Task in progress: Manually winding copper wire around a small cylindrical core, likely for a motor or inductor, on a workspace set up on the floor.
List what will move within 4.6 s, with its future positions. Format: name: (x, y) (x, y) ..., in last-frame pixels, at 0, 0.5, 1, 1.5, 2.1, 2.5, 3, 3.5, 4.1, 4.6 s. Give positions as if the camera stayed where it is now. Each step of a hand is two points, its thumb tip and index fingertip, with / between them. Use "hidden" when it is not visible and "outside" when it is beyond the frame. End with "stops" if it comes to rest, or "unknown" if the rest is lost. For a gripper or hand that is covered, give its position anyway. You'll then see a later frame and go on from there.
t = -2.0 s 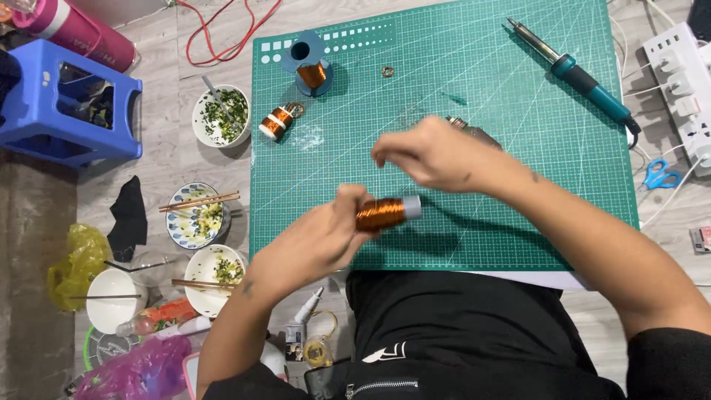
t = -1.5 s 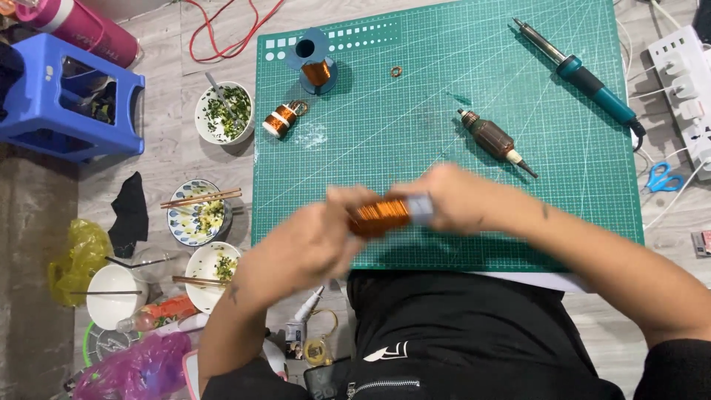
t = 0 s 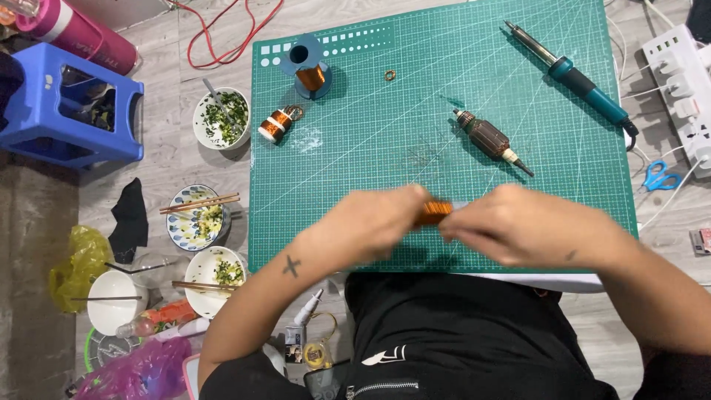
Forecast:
grey tube wound with copper wire: (431, 211) (442, 244) (429, 228) (395, 151) (419, 203) (419, 217) (420, 199) (435, 226) (430, 223) (434, 212)
left hand: (418, 215)/(411, 203) (422, 239)/(419, 219) (409, 240)/(408, 207) (385, 176)/(380, 145) (401, 213)/(415, 165) (403, 235)/(414, 184) (414, 207)/(411, 197) (423, 241)/(433, 221) (420, 238)/(438, 209) (430, 208)/(453, 202)
right hand: (459, 235)/(453, 238) (473, 216)/(464, 224) (462, 214)/(453, 222) (454, 237)/(442, 238) (463, 201)/(454, 206) (458, 170)/(450, 176) (470, 168)/(457, 172) (476, 121)/(466, 130) (502, 107)/(494, 122) (546, 97)/(533, 112)

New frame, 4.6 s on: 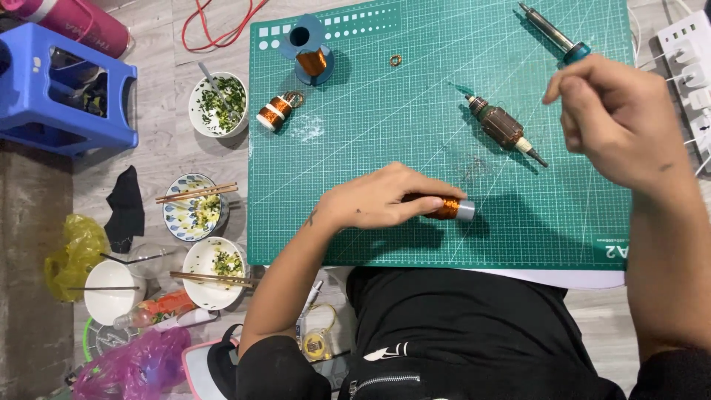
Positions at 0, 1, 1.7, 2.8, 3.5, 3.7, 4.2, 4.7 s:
grey tube wound with copper wire: (440, 207) (448, 178) (456, 171) (447, 141) (427, 123) (404, 109) (372, 109) (395, 125)
left hand: (437, 202)/(460, 196) (454, 190)/(452, 180) (456, 192)/(458, 156) (460, 163)/(466, 128) (449, 138)/(445, 109) (432, 114)/(426, 108) (405, 112)/(399, 100) (428, 129)/(423, 117)
right hand: (563, 85)/(548, 101) (479, 195)/(463, 167) (484, 161)/(463, 136) (485, 150)/(483, 127) (491, 139)/(485, 134) (526, 151)/(517, 157) (657, 130)/(666, 144) (661, 134)/(678, 86)

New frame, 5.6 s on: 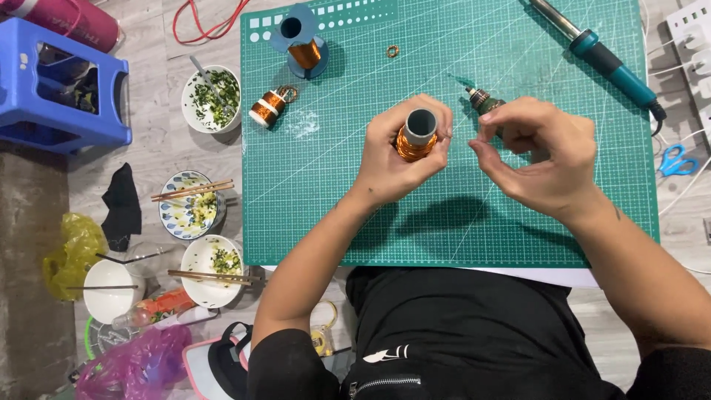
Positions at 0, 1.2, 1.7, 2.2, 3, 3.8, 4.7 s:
grey tube wound with copper wire: (417, 137) (422, 145) (428, 145) (419, 134) (423, 142) (423, 136) (416, 121)
left hand: (448, 151)/(440, 140) (456, 158)/(449, 143) (456, 153)/(455, 132) (447, 148)/(447, 130) (457, 148)/(454, 137) (452, 144)/(453, 133) (445, 128)/(438, 123)
right hand: (473, 145)/(488, 119) (466, 162)/(490, 145) (472, 156)/(495, 148) (474, 140)/(503, 146) (469, 162)/(492, 162) (479, 139)/(485, 133) (478, 132)/(471, 88)

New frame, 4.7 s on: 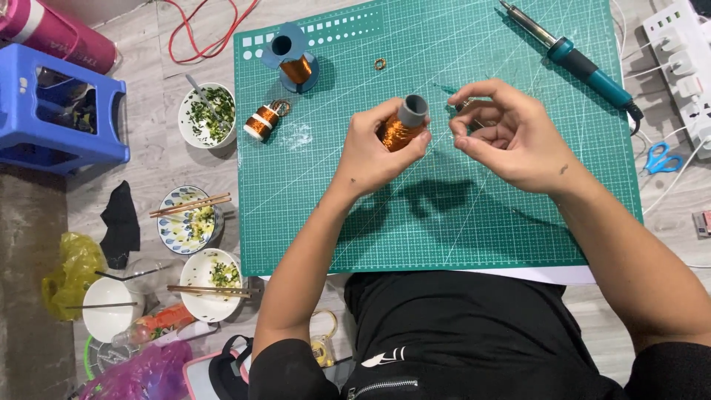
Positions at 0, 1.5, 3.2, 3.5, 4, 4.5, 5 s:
grey tube wound with copper wire: (401, 128) (411, 136) (398, 141) (398, 144) (398, 147) (391, 132) (405, 128)
left hand: (429, 134)/(422, 129) (433, 140)/(426, 135) (418, 157)/(412, 154) (419, 158)/(417, 154) (420, 160)/(418, 156) (420, 147)/(413, 140) (410, 153)/(416, 126)
right hand: (461, 137)/(452, 96) (448, 151)/(425, 98) unknown

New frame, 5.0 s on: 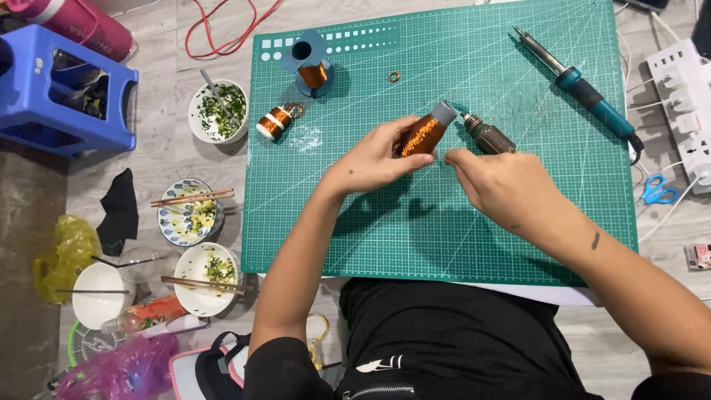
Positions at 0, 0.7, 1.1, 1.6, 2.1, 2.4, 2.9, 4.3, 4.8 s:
grey tube wound with copper wire: (423, 136) (420, 178) (439, 226) (409, 170) (390, 149) (394, 161) (394, 178) (406, 132) (397, 93)
left hand: (426, 160)/(433, 135) (406, 197)/(421, 159) (415, 233)/(428, 192) (392, 193)/(407, 145) (370, 169)/(381, 142) (383, 184)/(388, 155) (378, 191)/(387, 159) (435, 162)/(431, 134) (421, 85)/(427, 92)
right hand: (462, 161)/(455, 158) (449, 214)/(437, 216) (462, 183)/(448, 179) (446, 188)/(414, 186) (435, 191)/(413, 197) (430, 196)/(409, 203) (431, 178)/(409, 184) (439, 139)/(431, 160) (460, 119)/(451, 98)

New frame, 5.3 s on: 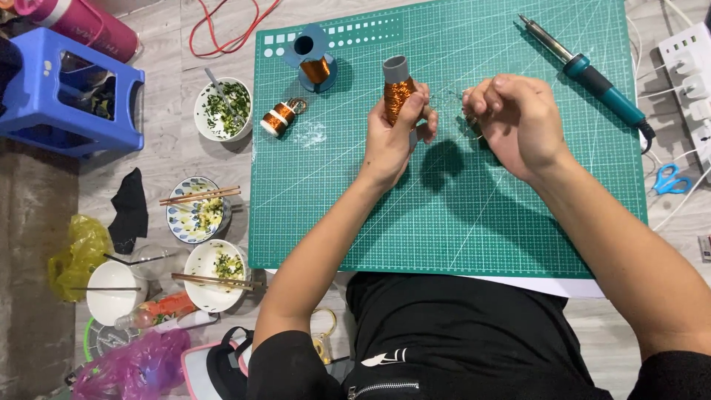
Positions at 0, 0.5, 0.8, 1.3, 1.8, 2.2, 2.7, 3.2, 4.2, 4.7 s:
grey tube wound with copper wire: (400, 99) (398, 103) (401, 101) (408, 103) (417, 107) (416, 108) (419, 110) (400, 103) stops
left hand: (421, 93)/(425, 94) (413, 96)/(420, 93) (416, 95)/(420, 91) (429, 104)/(433, 92) (439, 114)/(444, 101) (439, 115)/(445, 102) (447, 115)/(440, 97) (427, 105)/(425, 94) (431, 101)/(426, 94) (432, 99)/(425, 99)
right hand: (498, 78)/(502, 111) (513, 77)/(506, 60) (537, 70)/(530, 37) (506, 67)/(495, 67) (459, 125)/(449, 110) (454, 125)/(456, 116) (456, 118)/(461, 112) (463, 121)/(452, 94) (519, 66)/(503, 82) (629, 29)/(625, 61)

